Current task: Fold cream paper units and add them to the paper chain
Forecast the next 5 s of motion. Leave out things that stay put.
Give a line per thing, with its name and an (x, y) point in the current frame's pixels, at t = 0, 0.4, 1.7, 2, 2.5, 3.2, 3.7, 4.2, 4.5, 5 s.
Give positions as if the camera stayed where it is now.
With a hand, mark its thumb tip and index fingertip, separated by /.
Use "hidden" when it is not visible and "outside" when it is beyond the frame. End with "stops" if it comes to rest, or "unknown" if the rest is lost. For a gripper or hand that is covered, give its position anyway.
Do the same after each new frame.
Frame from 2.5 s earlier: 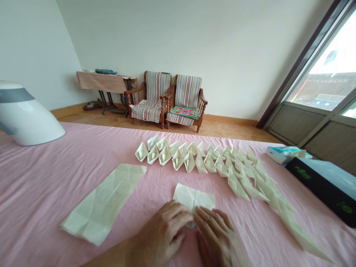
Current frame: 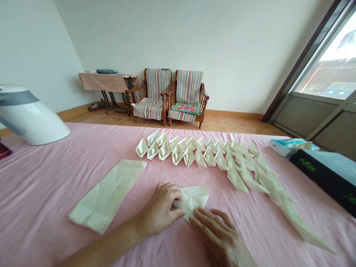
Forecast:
left hand: (184, 210)/(179, 210) (183, 207)/(178, 205) (183, 215)/(190, 218) (180, 224)/(195, 211) (181, 230)/(196, 214) (177, 233)/(192, 213) (175, 223)/(184, 201) (188, 227)/(197, 212) (189, 225)/(196, 215) (181, 220)/(192, 213)
right hand: (206, 231)/(190, 220) (204, 235)/(191, 226) (201, 233)/(189, 226) (202, 233)/(189, 227) (204, 231)/(191, 231) (204, 232)/(190, 230) (203, 232)/(190, 231) (210, 229)/(193, 216) (209, 219)/(202, 200) (210, 213)/(208, 195)

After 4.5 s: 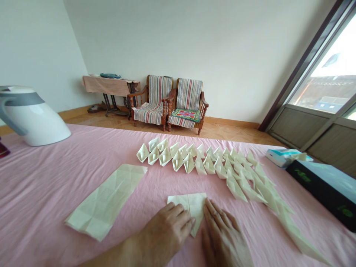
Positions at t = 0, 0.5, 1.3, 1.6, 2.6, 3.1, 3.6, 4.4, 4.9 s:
left hand: (189, 234)/(196, 223) (181, 228)/(192, 221) (187, 226)/(192, 220) (185, 217)/(187, 195) (178, 210)/(188, 195) (178, 210)/(187, 200) (180, 210)/(190, 195) (181, 204)/(185, 204) (184, 203)/(187, 206)
right hand: (209, 228)/(203, 208) (211, 222)/(208, 203) (200, 210)/(199, 190) (199, 210)/(196, 189) (206, 204)/(203, 192) (206, 204)/(203, 200) (203, 205)/(198, 202) (198, 206)/(192, 207) (194, 205)/(189, 207)

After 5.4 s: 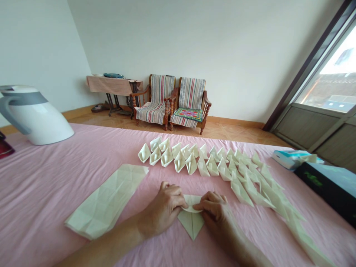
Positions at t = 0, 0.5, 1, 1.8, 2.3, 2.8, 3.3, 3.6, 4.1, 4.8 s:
cream folded paper: (192, 214) (192, 213) (193, 213) (186, 216) (192, 212) (192, 210) (192, 212) (192, 213) (197, 206) (192, 206)
left hand: (183, 206)/(191, 212) (185, 212)/(187, 214) (174, 213)/(178, 216) (177, 217)/(180, 219) (173, 210)/(173, 222) (167, 208)/(163, 222) (178, 201)/(181, 186) (176, 205)/(175, 206) (179, 207)/(188, 208) (184, 213)/(180, 222)
right hand: (202, 210)/(191, 210) (204, 213)/(197, 219) (215, 213)/(208, 219) (184, 235)/(182, 206) (200, 224)/(201, 211) (209, 221)/(206, 212) (208, 213)/(207, 207) (208, 213)/(210, 196) (218, 216)/(209, 213) (201, 219)/(196, 221)

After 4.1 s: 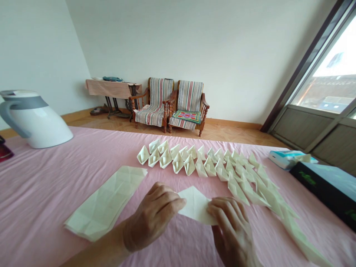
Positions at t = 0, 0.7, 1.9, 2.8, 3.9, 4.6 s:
left hand: (176, 206)/(185, 207) (182, 212)/(178, 222) (177, 205)/(170, 211) (174, 204)/(177, 200) (186, 222)/(198, 212) (185, 221)/(195, 211)
right hand: (215, 214)/(206, 212) (198, 219)/(194, 221) (207, 208)/(213, 219) (208, 208)/(213, 217) (208, 208)/(214, 217) (213, 217)/(200, 211)

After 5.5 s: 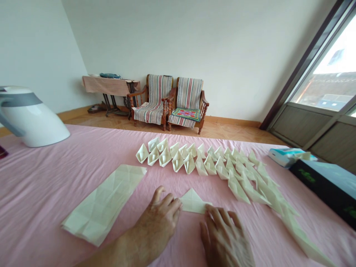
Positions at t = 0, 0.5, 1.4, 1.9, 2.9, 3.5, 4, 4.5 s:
left hand: (178, 217)/(183, 213) (171, 218)/(174, 217) (173, 217)/(173, 221) (168, 211)/(177, 211) (177, 209)/(180, 212) (175, 210)/(186, 200) (178, 207)/(183, 212) (185, 215)/(195, 211)
right hand: (208, 223)/(202, 219) (213, 219)/(206, 216) (196, 227)/(199, 211) (218, 216)/(214, 212) (209, 216)/(209, 207) (212, 214)/(207, 197) (209, 209)/(201, 210) (204, 215)/(201, 218)

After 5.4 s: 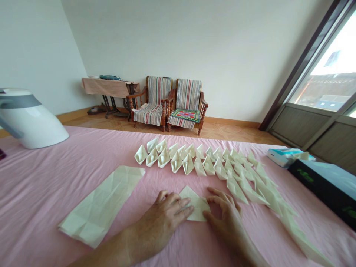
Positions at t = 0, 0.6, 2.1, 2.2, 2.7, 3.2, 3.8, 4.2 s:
left hand: (181, 218)/(197, 211) (182, 219)/(197, 211) (171, 209)/(173, 206) (171, 210)/(174, 205) (172, 208)/(177, 212) (171, 210)/(181, 205) (180, 231)/(180, 214) (175, 219)/(177, 220)
right hand: (210, 209)/(205, 202) (208, 215)/(199, 201) (203, 223)/(199, 209) (204, 222)/(199, 209) (204, 222)/(199, 207) (203, 223)/(198, 200) (203, 222)/(200, 204) (204, 222)/(200, 205)

